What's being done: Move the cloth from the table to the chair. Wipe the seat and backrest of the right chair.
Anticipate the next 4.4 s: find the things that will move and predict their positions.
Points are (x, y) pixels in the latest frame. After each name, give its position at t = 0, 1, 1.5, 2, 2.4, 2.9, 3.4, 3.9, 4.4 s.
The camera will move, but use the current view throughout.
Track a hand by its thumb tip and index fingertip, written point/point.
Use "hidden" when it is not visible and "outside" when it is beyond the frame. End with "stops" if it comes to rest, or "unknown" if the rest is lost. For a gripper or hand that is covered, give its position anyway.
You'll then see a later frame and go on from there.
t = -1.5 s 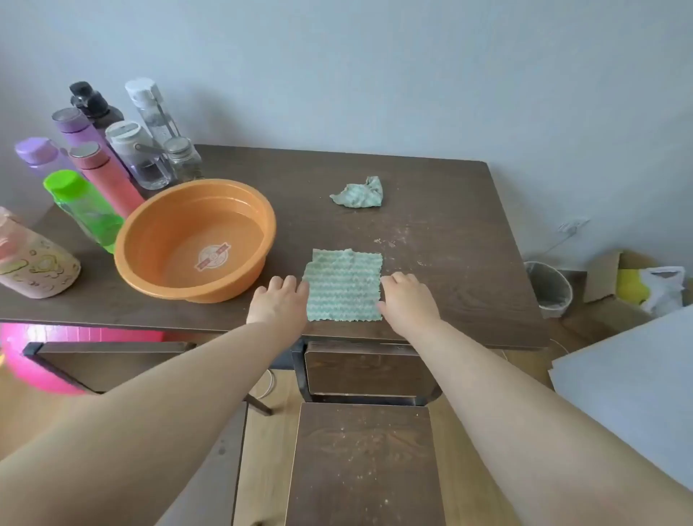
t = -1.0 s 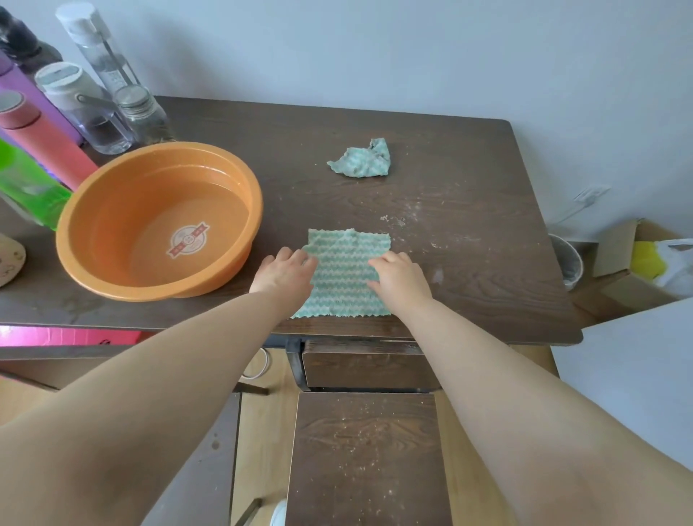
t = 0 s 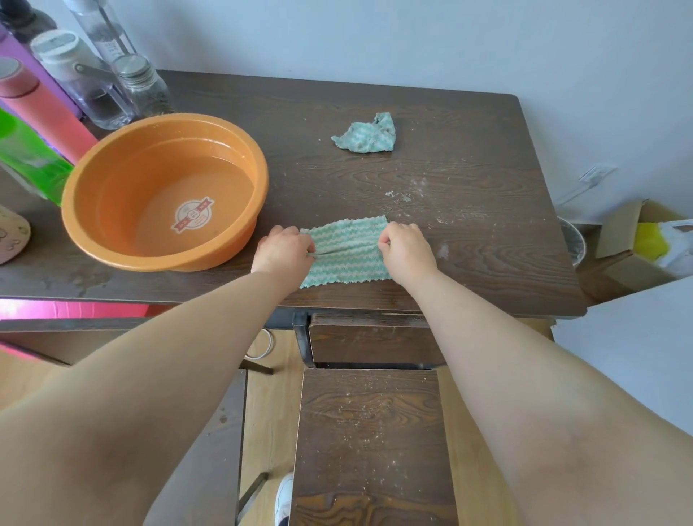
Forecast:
green zigzag cloth: (345, 253) (363, 398) outside outside (380, 517) (372, 448) (370, 442) (370, 437) (370, 436)
left hand: (311, 250)/(310, 245) (315, 390)/(307, 379) outside outside (345, 516)/(344, 511) (341, 431)/(339, 426) (334, 430)/(331, 416) (325, 446)/(317, 426) (313, 451)/(307, 425)
right hand: (392, 245)/(387, 251) (431, 383)/(427, 375) (450, 513)/(446, 503) outside (415, 507)/(414, 507) (399, 428)/(397, 427) (398, 421)/(402, 413) (403, 435)/(410, 425) (398, 438)/(405, 439)

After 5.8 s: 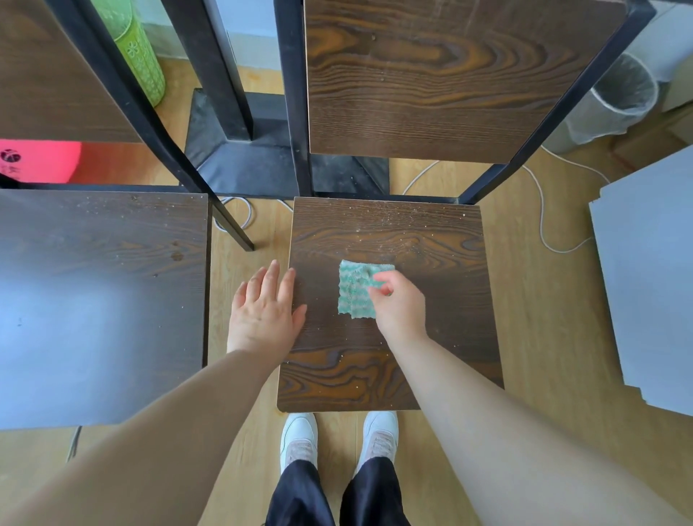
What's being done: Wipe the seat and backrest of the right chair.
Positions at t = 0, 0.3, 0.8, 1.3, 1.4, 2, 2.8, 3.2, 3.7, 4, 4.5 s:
green zigzag cloth: (362, 289) (357, 282) (345, 269) (298, 213) (298, 215) (291, 375) (344, 204) (329, 214) (328, 316) (328, 392) (393, 220)
left hand: (302, 301)/(286, 266) (301, 300)/(285, 266) (288, 296)/(276, 260) (266, 286)/(254, 253) (266, 287)/(254, 254) (260, 314)/(246, 278) (283, 280)/(267, 248) (286, 276)/(272, 247) (288, 291)/(274, 258) (292, 312)/(278, 279) (299, 286)/(285, 254)
right hand: (373, 285)/(377, 274) (355, 279)/(371, 262) (355, 262)/(354, 254) (307, 207)/(303, 199) (309, 210)/(304, 203) (301, 390)/(296, 382) (352, 190)/(351, 181) (336, 213)/(332, 201) unknown

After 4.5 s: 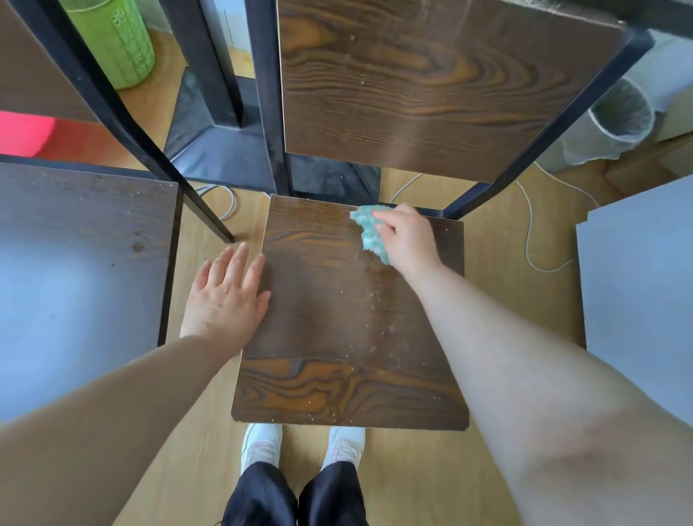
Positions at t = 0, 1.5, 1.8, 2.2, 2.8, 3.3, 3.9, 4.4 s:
green zigzag cloth: (371, 229) (310, 398) (297, 440) (351, 320) (403, 206) (386, 253) (366, 364) (360, 409)
left hand: (264, 290)/(253, 255) (276, 365)/(268, 324) (265, 375)/(257, 334) (272, 341)/(262, 300) (304, 291)/(297, 254) (302, 293)/(295, 258) (306, 348)/(304, 308) (319, 356)/(312, 318)
right hand: (380, 221)/(374, 214) (318, 405)/(306, 393) (305, 453)/(289, 431) (361, 324)/(349, 311) (414, 199)/(409, 189) (391, 260)/(386, 245) (373, 373)/(362, 356) (370, 416)/(355, 398)

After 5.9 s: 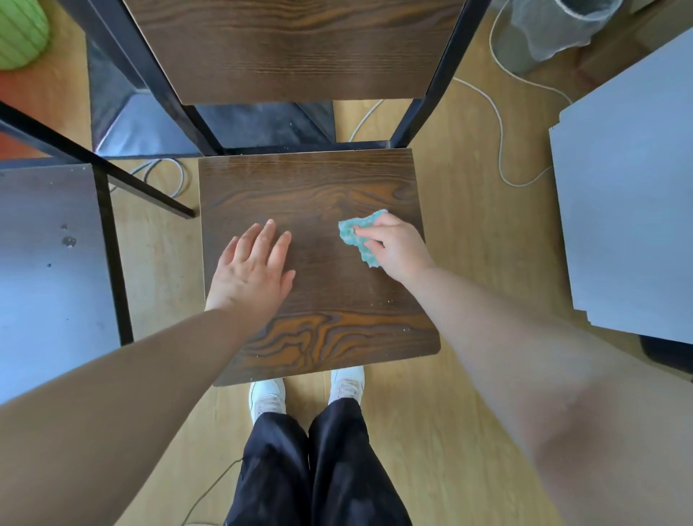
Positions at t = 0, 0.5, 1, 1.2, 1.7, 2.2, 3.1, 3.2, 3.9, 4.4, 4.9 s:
green zigzag cloth: (362, 234) (360, 326) (377, 302) (395, 224) (397, 155) (398, 214) (386, 353) (389, 333) (374, 168) (285, 186) (254, 306)
left hand: (288, 269)/(280, 231) (311, 325)/(303, 285) (319, 310)/(313, 270) (335, 263)/(328, 222) (354, 197)/(346, 155) (350, 225)/(344, 185) (344, 329)/(343, 288) (340, 323)/(340, 281) (296, 200)/(282, 159) (251, 225)/(236, 185) (216, 304)/(204, 262)
right hand: (368, 241)/(357, 232) (371, 334)/(356, 322) (386, 305)/(375, 290) (405, 224)/(395, 209) (410, 151)/(400, 140) (410, 217)/(395, 211) (398, 355)/(383, 341) (403, 334)/(390, 320) (391, 159)/(386, 146) (292, 186)/(287, 171) (258, 311)/(258, 310)

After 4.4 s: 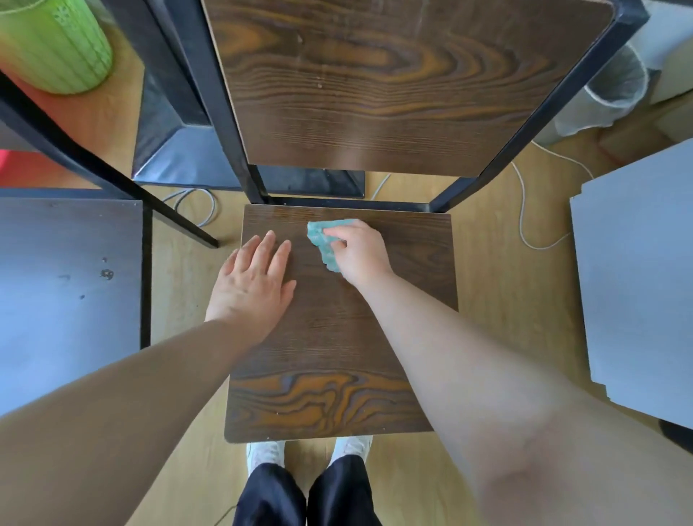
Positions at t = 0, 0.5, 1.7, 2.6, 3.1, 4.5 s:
green zigzag cloth: (326, 240) (281, 359) (410, 415) (258, 418) (219, 443) (341, 237)
left hand: (291, 278)/(281, 237) (247, 359)/(240, 312) (227, 447)/(227, 393) (159, 455)/(165, 402) (174, 463)/(178, 407) (219, 276)/(213, 231)
right hand: (333, 241)/(329, 226) (285, 365)/(283, 364) (423, 427)/(416, 402) (271, 430)/(264, 407) (240, 449)/(227, 429) (354, 233)/(356, 221)

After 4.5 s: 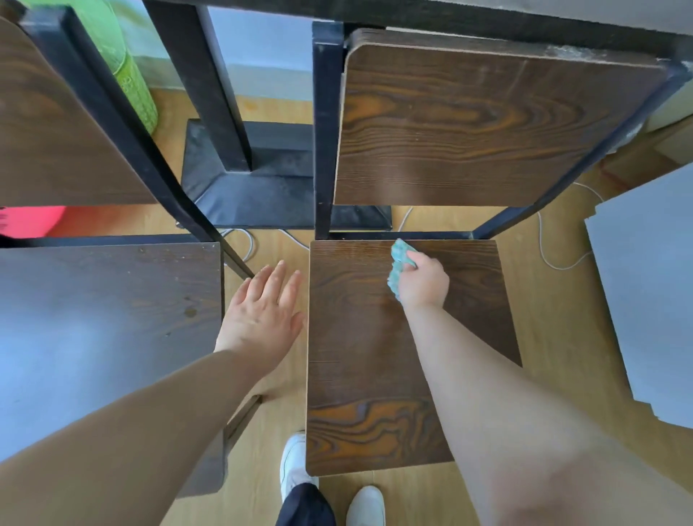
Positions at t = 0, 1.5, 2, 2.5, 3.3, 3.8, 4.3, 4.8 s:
green zigzag cloth: (400, 267) (491, 230) outside (598, 67) (370, 44) (312, 49) (309, 185) (319, 228)
left hand: (302, 308)/(293, 267) (359, 266)/(333, 212) (466, 131)/(444, 47) (365, 158)/(336, 85) (285, 171)/(256, 102) (248, 191)/(219, 128) (263, 249)/(246, 208) (279, 255)/(257, 214)
right hand: (413, 263)/(412, 251) (520, 220)/(501, 198) outside (640, 51)/(629, 36) (398, 32)/(395, 17) (322, 64)/(315, 26) (327, 214)/(313, 182) (338, 253)/(320, 234)

